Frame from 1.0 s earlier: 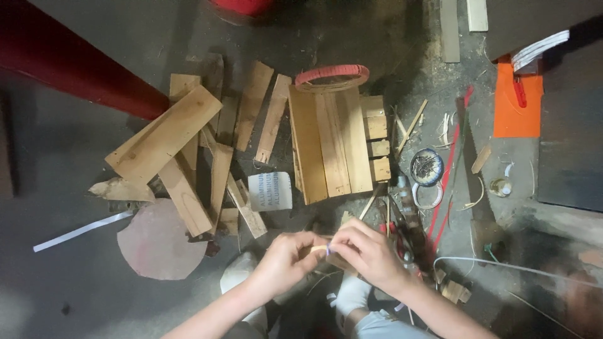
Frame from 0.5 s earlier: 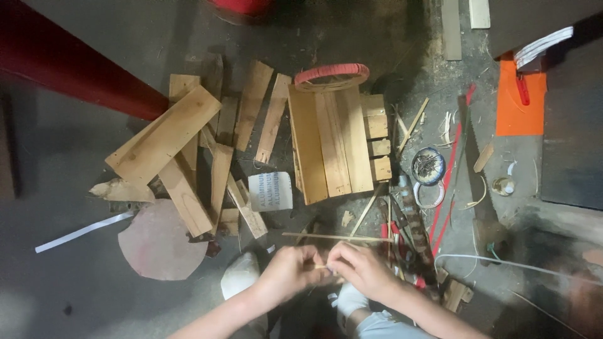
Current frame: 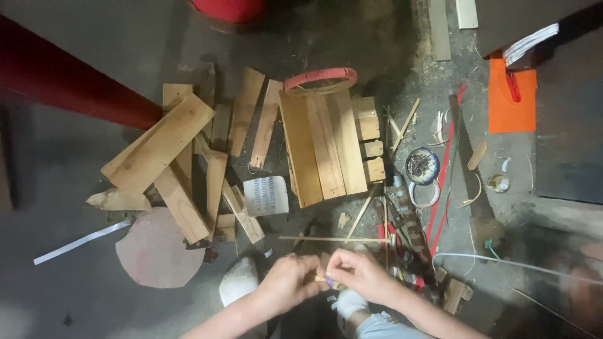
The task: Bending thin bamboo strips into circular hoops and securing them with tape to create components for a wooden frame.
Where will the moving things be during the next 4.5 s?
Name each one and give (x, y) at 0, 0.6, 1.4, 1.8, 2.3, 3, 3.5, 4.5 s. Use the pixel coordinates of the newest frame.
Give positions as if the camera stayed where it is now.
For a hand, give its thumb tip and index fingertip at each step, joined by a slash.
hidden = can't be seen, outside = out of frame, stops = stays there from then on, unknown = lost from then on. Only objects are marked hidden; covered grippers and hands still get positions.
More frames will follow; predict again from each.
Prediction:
bamboo hoop with purple tape: (321, 275) (318, 266) (315, 251) (318, 244) (322, 246) (321, 242) (325, 250) (324, 243)
long red ribbon strip: (446, 164) (446, 164) (446, 164) (446, 164) (446, 164) (446, 164) (446, 164) (449, 235)
left hand: (323, 288)/(317, 279) (323, 305)/(339, 295) (322, 275)/(315, 272) (324, 278)/(318, 272) (313, 265)/(313, 266) (308, 262)/(309, 262) (310, 267)/(309, 270) (304, 259)/(306, 259)
right hand: (331, 275)/(331, 276) (339, 296)/(328, 292) (331, 277)/(324, 265) (332, 272)/(326, 267) (404, 242)/(402, 226) (416, 291)/(414, 284) (433, 233)/(437, 236) (552, 242)/(570, 235)

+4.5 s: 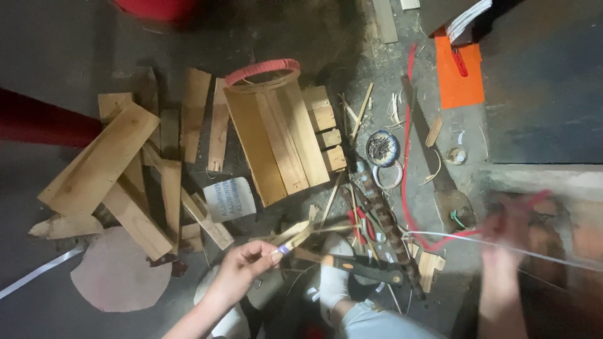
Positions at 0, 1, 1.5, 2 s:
long red ribbon strip: (409, 215) (415, 170) (410, 188) (407, 204)
left hand: (276, 261)/(279, 261) (269, 259)/(271, 261) (269, 253)/(271, 258) (265, 253)/(268, 256)
right hand: (505, 205)/(519, 196) (416, 185)/(417, 183) unknown

